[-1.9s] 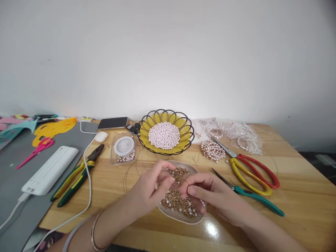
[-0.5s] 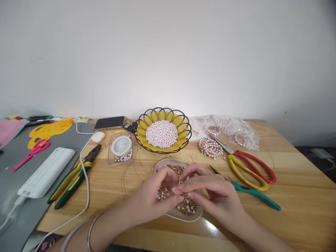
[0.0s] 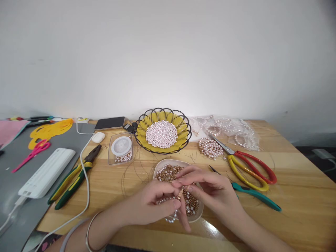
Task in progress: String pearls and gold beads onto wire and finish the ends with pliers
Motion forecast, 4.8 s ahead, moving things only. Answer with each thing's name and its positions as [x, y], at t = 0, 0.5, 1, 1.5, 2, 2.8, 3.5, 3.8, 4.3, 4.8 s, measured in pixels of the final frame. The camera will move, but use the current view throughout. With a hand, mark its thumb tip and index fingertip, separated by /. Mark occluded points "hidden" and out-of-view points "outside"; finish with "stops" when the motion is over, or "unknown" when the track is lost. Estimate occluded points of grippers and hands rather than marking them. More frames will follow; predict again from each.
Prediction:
pearl and gold bead strand: [174, 209] [148, 184] [152, 177] [153, 177] [153, 179] [154, 179] [155, 181] [156, 183] [155, 185] [150, 195]
left hand: [186, 201]/[184, 224] [154, 156]/[149, 177] [158, 155]/[155, 173] [159, 156]/[156, 173] [160, 157]/[157, 173] [162, 158]/[160, 173] [165, 161]/[167, 174] [165, 161]/[166, 177] [165, 161]/[166, 175] [170, 165]/[167, 177]
right hand: [183, 184]/[178, 184] [183, 173]/[176, 175] [177, 174]/[176, 180] [181, 173]/[175, 177] [182, 171]/[180, 177] [174, 168]/[174, 164] [174, 167]/[175, 165] [173, 169]/[174, 168] [175, 174]/[175, 176] [173, 177]/[175, 180]

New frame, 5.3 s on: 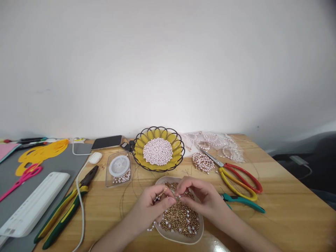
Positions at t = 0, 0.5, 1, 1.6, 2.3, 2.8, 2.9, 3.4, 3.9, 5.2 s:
pearl and gold bead strand: [156, 211] [156, 211] [156, 211] [156, 211] [156, 211] [155, 208] [155, 207] [155, 203] [157, 204] [156, 201]
single pearl bead: [179, 197] [180, 196] [182, 194] [185, 193] [184, 190] [176, 193] [176, 195] [175, 202] hidden [176, 201]
left hand: [179, 196]/[170, 203] [179, 198]/[171, 204] [178, 197]/[171, 205] [178, 198]/[170, 205] [179, 199]/[170, 206] [172, 189]/[167, 197] [174, 190]/[168, 198] [178, 202]/[177, 206] [184, 211]/[177, 212] [177, 201]/[173, 204]
right hand: [179, 197]/[178, 196] [179, 197]/[177, 196] [182, 193]/[180, 194] [182, 189]/[183, 193] [180, 186]/[180, 192] [174, 193]/[177, 196] [174, 193]/[177, 196] [174, 206]/[174, 206] [174, 214]/[171, 210] [185, 168]/[184, 162]

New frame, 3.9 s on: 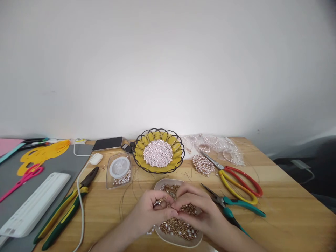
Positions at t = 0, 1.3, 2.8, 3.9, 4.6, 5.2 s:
beige tray of gold beads and pearls: [177, 212] [177, 212] [178, 212] [187, 191] stops
pearl and gold bead strand: [157, 206] [156, 203] hidden [116, 221] stops
single pearl bead: hidden [176, 204] hidden [133, 215] stops
left hand: [184, 213]/[177, 215] [177, 203]/[173, 206] unknown
right hand: [174, 217]/[171, 213] [185, 171]/[184, 165] [184, 183]/[184, 181] [157, 197]/[155, 203] [143, 204]/[144, 198] [145, 205]/[147, 200]

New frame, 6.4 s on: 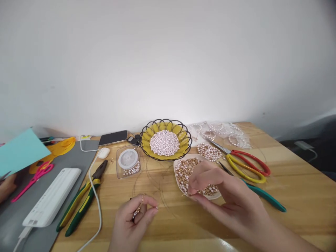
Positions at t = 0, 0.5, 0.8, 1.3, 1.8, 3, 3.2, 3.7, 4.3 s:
pearl and gold bead strand: [136, 211] [180, 194] [183, 193] [177, 191] [175, 191] [198, 226] [197, 227] [195, 221] [184, 217]
single pearl bead: [157, 207] [197, 188] [199, 189] [197, 188] [196, 192] [201, 195] [199, 194] [197, 192] [194, 191]
thin gold pin: [185, 195] [209, 187] [208, 187] [201, 190] [204, 190] [201, 193] [200, 193] hidden hidden
left hand: [155, 204]/[156, 208] [196, 185]/[195, 187] [198, 186]/[197, 189] [197, 184]/[195, 190] [198, 188]/[195, 192] [198, 194]/[195, 198] [195, 191]/[190, 198] [192, 188]/[187, 199] [192, 189]/[189, 193]
right hand: [195, 190]/[197, 198] [216, 184]/[220, 190] [216, 185]/[220, 191] [207, 190]/[201, 198] [210, 189]/[214, 188] [197, 196]/[197, 192] [196, 194]/[197, 195] [196, 189]/[197, 195] [194, 184]/[197, 192]

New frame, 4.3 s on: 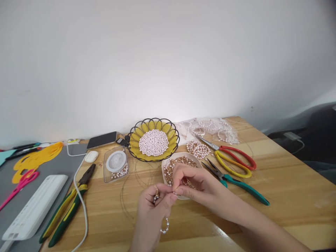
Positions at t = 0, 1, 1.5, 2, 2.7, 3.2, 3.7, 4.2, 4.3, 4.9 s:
pearl and gold bead strand: [164, 220] [160, 210] [159, 204] [168, 207] hidden hidden hidden hidden hidden hidden
single pearl bead: [175, 193] [186, 172] hidden hidden hidden hidden hidden hidden hidden hidden
thin gold pin: hidden hidden hidden [182, 185] [180, 189] [180, 190] [180, 190] [180, 193] stops
left hand: [173, 191]/[173, 194] [174, 178]/[181, 201] [174, 168]/[165, 190] [178, 179]/[172, 204] [182, 183]/[187, 212] [178, 191]/[177, 208] [174, 184]/[165, 204] [180, 185]/[167, 208] [180, 186]/[168, 209] [184, 188]/[188, 218]
right hand: [171, 187]/[176, 194] [183, 170]/[186, 175] [176, 176]/[179, 181] [181, 179]/[184, 184] [178, 188]/[184, 189] [177, 201]/[183, 191] [179, 196]/[185, 186] [179, 194]/[184, 191] [179, 196]/[184, 192] [178, 190]/[183, 193]

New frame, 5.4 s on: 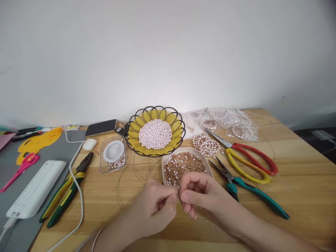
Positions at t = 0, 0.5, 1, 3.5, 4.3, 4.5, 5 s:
single pearl bead: hidden hidden hidden [184, 162] [185, 181] [184, 185] [184, 189]
thin gold pin: [178, 197] [179, 187] [177, 181] hidden hidden hidden hidden
left hand: [184, 195]/[186, 224] [177, 189]/[173, 201] [174, 184]/[171, 198] unknown
right hand: [177, 197]/[183, 197] [178, 186]/[184, 190] [178, 183]/[178, 180] [183, 160]/[179, 156] [184, 179]/[185, 181] [183, 182]/[186, 184] [183, 187]/[185, 187]

